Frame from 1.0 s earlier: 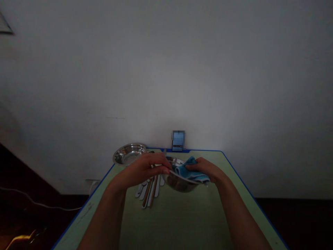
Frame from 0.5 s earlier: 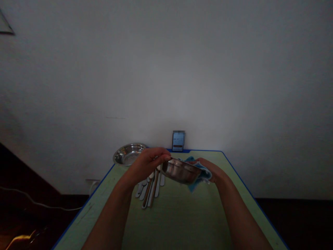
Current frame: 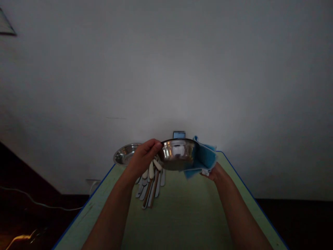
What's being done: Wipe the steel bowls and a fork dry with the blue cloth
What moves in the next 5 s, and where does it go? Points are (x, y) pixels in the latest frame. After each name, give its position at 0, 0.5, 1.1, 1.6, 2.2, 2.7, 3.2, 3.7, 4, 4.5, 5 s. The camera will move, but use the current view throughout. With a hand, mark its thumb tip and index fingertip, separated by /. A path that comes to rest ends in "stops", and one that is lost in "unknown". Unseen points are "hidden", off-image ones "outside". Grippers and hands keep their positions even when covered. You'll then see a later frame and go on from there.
steel bowl: (177, 154) (174, 147) (172, 146) (173, 145) (173, 146) (175, 148) (177, 149) (176, 147) (173, 145) (174, 147) (177, 152)
blue cloth: (203, 158) (199, 154) (194, 148) (183, 142) (183, 141) (186, 142) (190, 151) (188, 144) (189, 146) (190, 148) (192, 150)
left hand: (161, 144)/(161, 152) (164, 147)/(166, 148) (165, 147)/(165, 147) (171, 144)/(171, 145) (174, 145)/(177, 142) (175, 149)/(177, 144) (174, 153)/(178, 148) (173, 148)/(177, 141) (173, 137)/(174, 141) (170, 142)/(171, 143) (175, 150)/(176, 147)
right hand: (197, 148)/(192, 155) (200, 142)/(192, 148) (198, 146)/(194, 141) (190, 155)/(181, 137) (180, 158)/(180, 135) (186, 153)/(183, 133) (191, 150)/(189, 132) (188, 151)/(186, 132) unknown

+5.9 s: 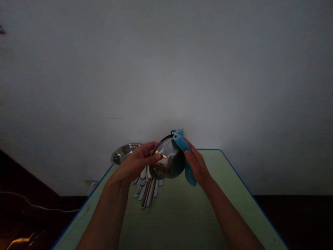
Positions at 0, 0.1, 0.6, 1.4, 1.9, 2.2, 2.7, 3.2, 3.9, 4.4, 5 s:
steel bowl: (168, 158) (168, 158) (164, 159) (164, 160) (161, 157) (160, 156) (160, 155) (159, 152) (159, 151) (159, 150) (162, 146)
blue cloth: (185, 153) (186, 154) (184, 156) (184, 156) (181, 160) (180, 161) (177, 162) (176, 161) (173, 160) (172, 160) (172, 157)
left hand: (164, 156)/(163, 150) (163, 155)/(163, 150) (158, 151)/(159, 147) (151, 148)/(154, 146) (148, 147)/(151, 144) (148, 147)/(151, 144) (148, 146)/(152, 142) (149, 145)/(151, 141) (151, 144)/(153, 140) (153, 144)/(155, 141) (159, 141)/(161, 139)
right hand: (186, 152)/(181, 137) (187, 152)/(181, 138) (185, 153)/(180, 139) (187, 151)/(182, 138) (181, 166)/(182, 140) (180, 168)/(182, 141) (177, 169)/(180, 141) (174, 169)/(180, 140) (170, 170)/(177, 140) (168, 170)/(177, 140) (168, 167)/(177, 137)

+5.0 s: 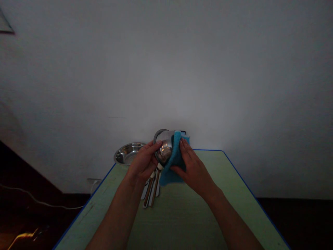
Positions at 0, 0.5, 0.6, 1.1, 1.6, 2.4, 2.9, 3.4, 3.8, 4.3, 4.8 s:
steel bowl: (165, 147) (170, 142) (170, 142) (174, 139) (174, 141) (171, 143) (171, 144) (171, 145) (171, 147) (172, 149) (172, 149)
blue cloth: (175, 158) (175, 158) (175, 158) (175, 157) (177, 157) (178, 156) (180, 156) (179, 155) (180, 156) (182, 157) (184, 157)
left hand: (163, 142)/(165, 141) (171, 141)/(171, 137) (171, 141)/(172, 137) (173, 146)/(177, 142) (174, 155)/(177, 146) (175, 160)/(180, 156) (179, 168)/(185, 158) (176, 166)/(181, 166) (174, 166)/(178, 167) (173, 168)/(174, 171) (174, 169)/(175, 172)

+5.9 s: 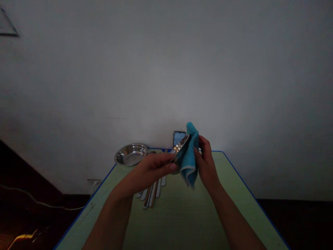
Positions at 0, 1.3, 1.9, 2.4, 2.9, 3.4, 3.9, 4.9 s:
steel bowl: (178, 151) (176, 157) (172, 163) (168, 166) (167, 167) (167, 163) (165, 155) (160, 148)
blue cloth: (190, 156) (188, 152) (184, 154) (190, 156) (190, 157) (190, 158) (189, 160) (181, 160)
left hand: (177, 168)/(184, 169) (176, 161)/(183, 160) (172, 161)/(177, 161) (159, 151)/(161, 154) (154, 147)/(162, 148) (154, 146)/(163, 144) (152, 145)/(158, 140) (146, 145)/(152, 140)
right hand: (195, 148)/(195, 136) (190, 158)/(187, 139) (187, 163)/(183, 144) (194, 158)/(186, 145) unknown

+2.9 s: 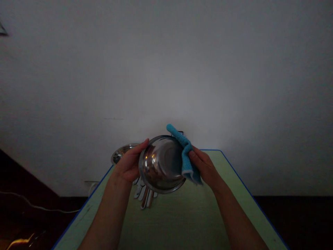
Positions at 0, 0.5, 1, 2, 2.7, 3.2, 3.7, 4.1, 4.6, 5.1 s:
steel bowl: (163, 164) (163, 160) (161, 152) (156, 146) (155, 144) (153, 143) (151, 141) (150, 137) (151, 130) (153, 123)
blue cloth: (186, 154) (186, 155) (185, 156) (177, 157) (172, 155) (171, 153) (169, 152) (168, 151) stops
left hand: (149, 144)/(157, 145) (149, 143)/(159, 141) (147, 143)/(154, 138) (141, 142)/(148, 137) (139, 142)/(146, 137) (138, 139)/(148, 134) (138, 135)/(150, 130) (140, 133)/(151, 128) (143, 131)/(154, 126) (149, 130)/(160, 126)

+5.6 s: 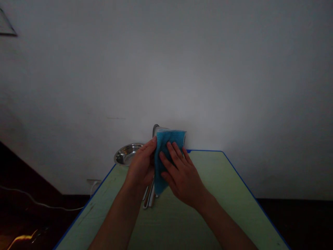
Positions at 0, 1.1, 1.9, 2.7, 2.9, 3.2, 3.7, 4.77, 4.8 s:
steel bowl: (158, 130) (166, 136) hidden (168, 152) (166, 157) (163, 160) (163, 157) (161, 149) (162, 149)
blue cloth: hidden (169, 158) (171, 157) (173, 160) stops
left hand: (157, 139)/(164, 137) (169, 146)/(173, 146) (171, 152)/(177, 151) (170, 161)/(172, 169) (168, 161)/(171, 169) (162, 156)/(166, 164) (158, 151)/(164, 155) (151, 141)/(159, 143) (151, 142)/(159, 143)

